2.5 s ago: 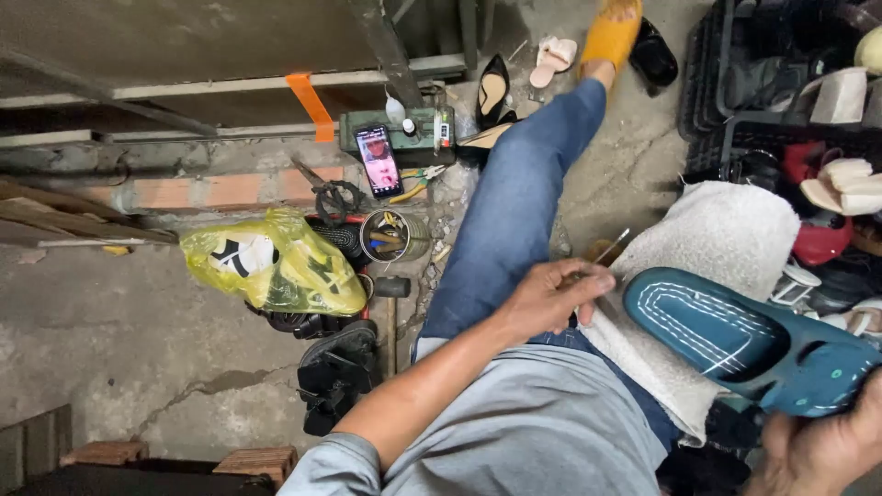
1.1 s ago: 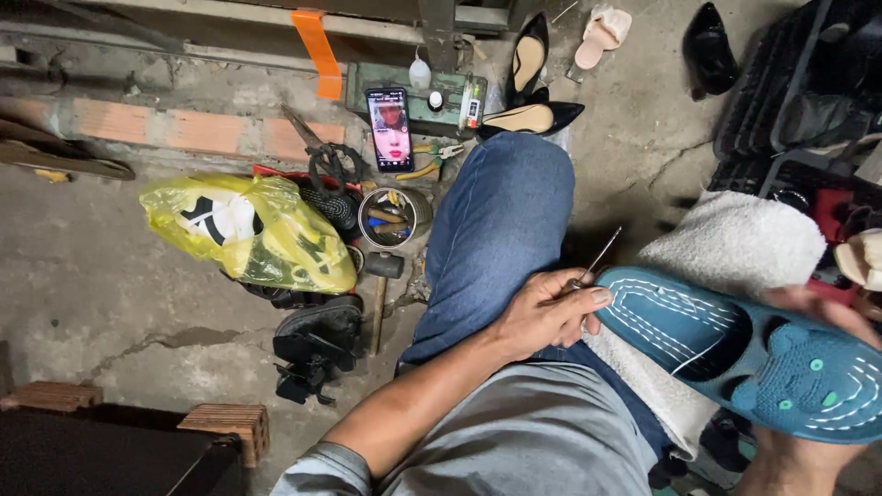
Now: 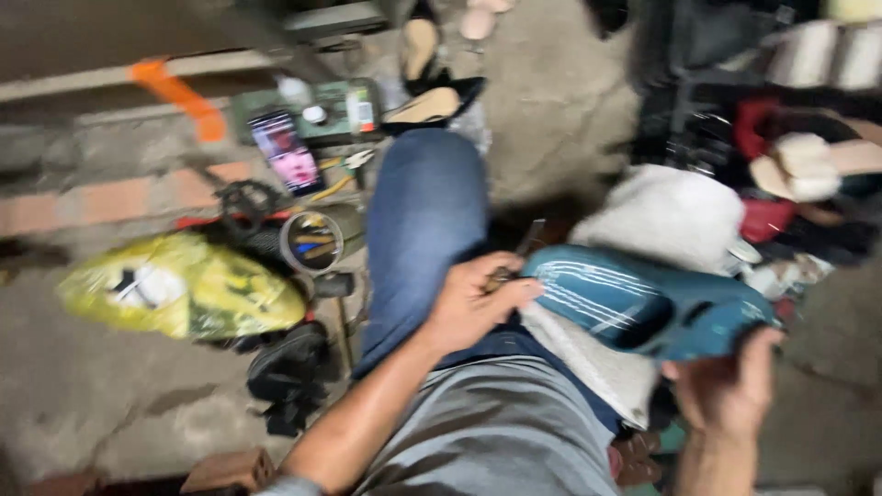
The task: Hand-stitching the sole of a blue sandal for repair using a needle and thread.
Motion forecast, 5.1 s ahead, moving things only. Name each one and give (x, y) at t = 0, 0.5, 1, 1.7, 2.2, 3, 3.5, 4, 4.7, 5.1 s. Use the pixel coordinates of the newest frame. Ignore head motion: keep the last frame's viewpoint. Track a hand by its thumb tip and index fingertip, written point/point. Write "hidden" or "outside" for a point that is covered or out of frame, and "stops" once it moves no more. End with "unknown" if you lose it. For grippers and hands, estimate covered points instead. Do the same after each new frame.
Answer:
blue sandal with white stitching: (648, 306) (636, 291) (649, 292) (643, 292) (658, 289) (606, 293) (611, 290) (565, 288) (526, 280) (508, 278)
wooden-handled stitching awl: (504, 270) (494, 264) (601, 295) (608, 293) (573, 291) (515, 289) (543, 284) hidden hidden hidden
white thread: (643, 315) (643, 315) (643, 315) (643, 315) hidden hidden hidden hidden (564, 302) (578, 282)
left hand: (530, 293)/(528, 272) (528, 274)/(516, 235) (605, 322)/(637, 296) (608, 323)/(638, 293) (612, 309)/(625, 285) (522, 301)/(552, 286) (557, 293)/(573, 279) (511, 278)/(503, 278) (492, 269)/(472, 276) (478, 270)/(472, 276)
right hand: (771, 331)/(728, 296) (734, 322)/(692, 343) (725, 329)/(699, 340) (720, 327)/(695, 339) (708, 344)/(698, 337) (639, 343)/(651, 315) (645, 345)/(648, 317) (686, 283)/(702, 258) (574, 332)/(563, 319) (615, 312)/(601, 301)

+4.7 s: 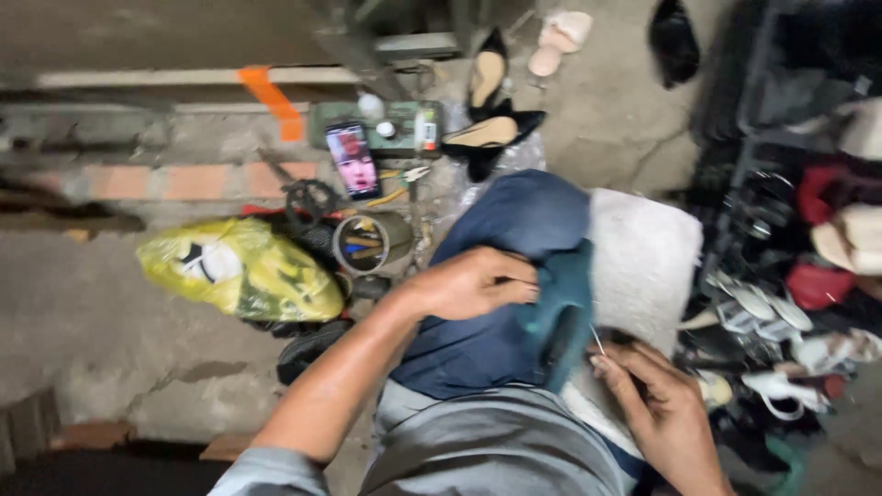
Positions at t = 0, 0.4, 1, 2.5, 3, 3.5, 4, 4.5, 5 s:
blue sandal with white stitching: (562, 314) (532, 308) (577, 315) (556, 303) (637, 320) (633, 314) (638, 319) (644, 331) (625, 351)
wooden-handled stitching awl: hidden hidden hidden (456, 288) (559, 297) (579, 312) (257, 267) (395, 295) (557, 328)
white thread: (597, 340) (610, 324) hidden (531, 269) (591, 303) (621, 315) (446, 284) (564, 301) (539, 287)
left hand: (530, 298)/(509, 301) (516, 296)/(510, 302) (552, 305)/(544, 306) (484, 295)/(482, 309) (575, 299)/(554, 294) (602, 324)/(603, 319) (292, 276)/(292, 261) (585, 323)/(602, 292) (583, 338)/(607, 339)
right hand: (603, 372)/(594, 358) (648, 360)/(635, 347) (614, 343)/(612, 296) (525, 378)/(604, 283) (708, 379)/(688, 406) (718, 366)/(687, 406) (720, 379)/(691, 400) (725, 398)/(701, 429) (628, 454)/(653, 414)

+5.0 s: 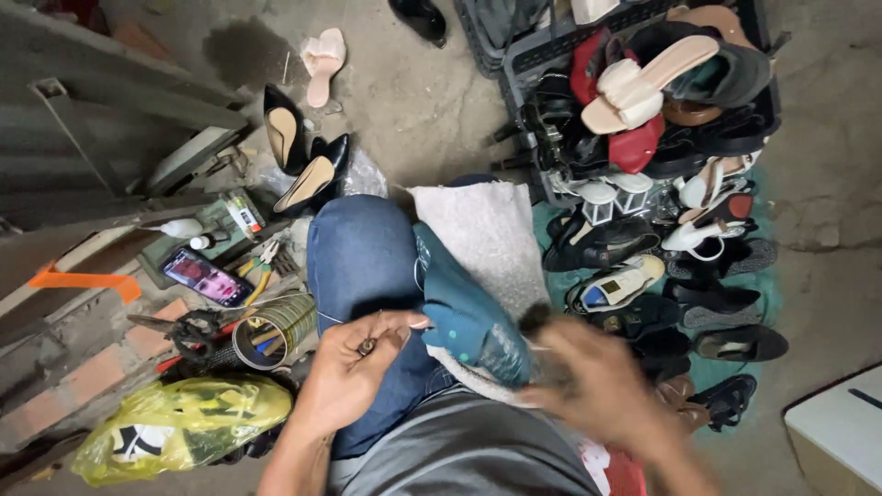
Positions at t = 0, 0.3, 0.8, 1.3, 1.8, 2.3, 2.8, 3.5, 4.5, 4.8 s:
blue sandal with white stitching: (469, 310) (469, 310) (438, 305) (453, 302) (501, 300) (543, 356) (569, 341) (618, 351) (616, 338) (618, 338)
wooden-handled stitching awl: (368, 344) (378, 347) (342, 348) (360, 352) (379, 337) (280, 325) (220, 318) hidden hidden hidden
white thread: (338, 318) (339, 326) (378, 317) (416, 308) stops
left hand: (397, 338)/(421, 325) (408, 343)/(432, 326) (379, 332)/(398, 320) (388, 342)/(410, 319) (404, 332)/(424, 309) (369, 305)/(380, 294) (237, 309)/(225, 308) (196, 300)/(153, 276) (172, 285)/(150, 265) (172, 292)/(152, 282)
right hand: (523, 398)/(528, 350) (642, 279)/(645, 271) (476, 322)/(474, 303) (490, 366)/(476, 309) (535, 356)/(549, 347) (661, 368)/(648, 374) (679, 355)/(657, 343) (671, 368)/(650, 334) (677, 371)/(659, 337) (677, 365)/(658, 335)

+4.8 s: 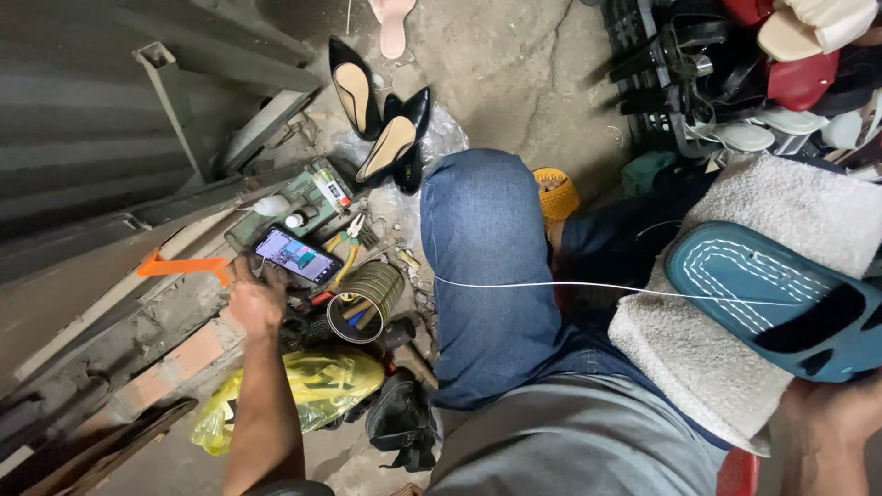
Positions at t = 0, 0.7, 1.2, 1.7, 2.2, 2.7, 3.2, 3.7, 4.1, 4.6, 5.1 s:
blue sandal with white stitching: (779, 303) (728, 290) (668, 295) (665, 294) (672, 295) (676, 297) (674, 330) (651, 330) (640, 329) (605, 341) (594, 360)
wooden-handled stitching awl: hidden (355, 275) (679, 344) (684, 352) (685, 348) (696, 350) (587, 382) (567, 374) hidden hidden hidden
white thread: (551, 284) (551, 284) (551, 284) (551, 284) (551, 284) (551, 284) (551, 284) (551, 284) (576, 300) (606, 321) (638, 342)
left hand: (269, 269)/(250, 260) (366, 298)/(356, 263) (678, 386)/(727, 343) (686, 384)/(735, 337) (684, 383)/(726, 333) (698, 386)/(738, 334) (613, 379)/(638, 350) (592, 370)/(614, 354) (586, 347)/(571, 346) (567, 364)/(554, 365) (559, 376)/(559, 356)
right hand: outside/(848, 302) outside/(864, 287) (811, 307)/(769, 317) (806, 305)/(764, 323) (813, 303)/(774, 322) (819, 305)/(781, 325) (725, 415)/(712, 386) (702, 404)/(705, 363) (674, 442)/(686, 365) (670, 358)/(676, 311) (695, 383)/(670, 364)

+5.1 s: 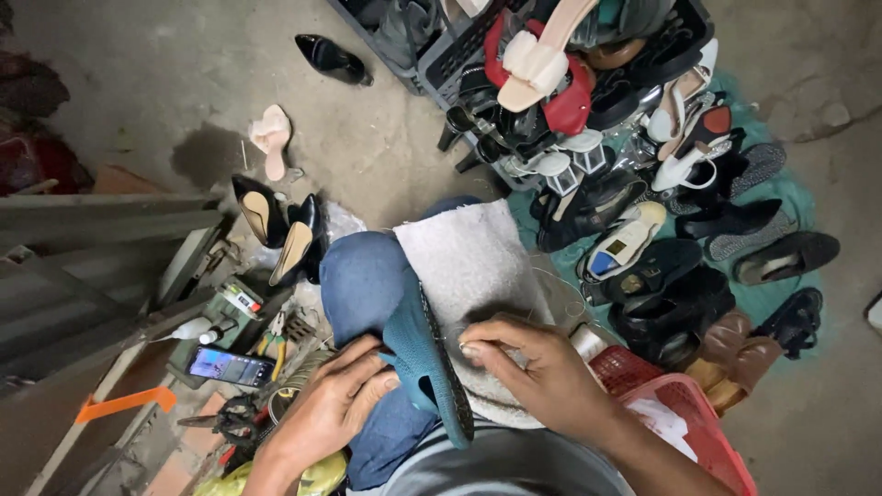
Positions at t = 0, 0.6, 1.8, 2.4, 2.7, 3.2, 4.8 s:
blue sandal with white stitching: (427, 361) (425, 356) (471, 334) (516, 292) (474, 325) (516, 295) hidden
wooden-handled stitching awl: hidden hidden (397, 359) (449, 345) (402, 386) (444, 333) hidden
white thread: (448, 338) (446, 336) (370, 331) (387, 330) (451, 353) (480, 312) hidden
left hand: (396, 380)/(401, 365) (399, 383)/(392, 368) (438, 352)/(414, 333) (482, 342)/(485, 329) (439, 379)/(433, 390) (459, 328)/(462, 318) unknown
right hand: (483, 357)/(465, 348) (464, 361)/(448, 339) (478, 397)/(497, 300) (587, 294)/(576, 313) (543, 289)/(552, 318) (591, 305)/(585, 338) unknown

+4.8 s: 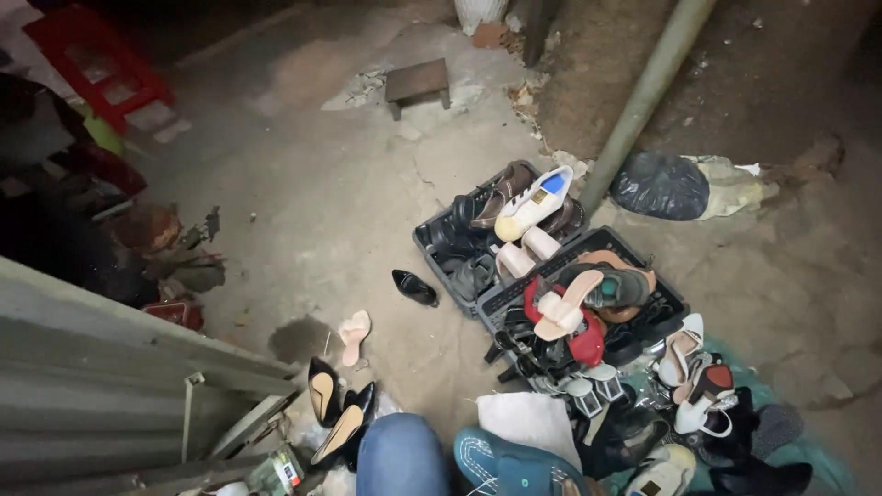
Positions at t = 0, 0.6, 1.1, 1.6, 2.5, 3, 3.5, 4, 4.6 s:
blue sandal with white stitching: hidden (444, 485) (444, 485) outside (526, 472) (545, 465) (549, 466) (546, 466) (539, 468)

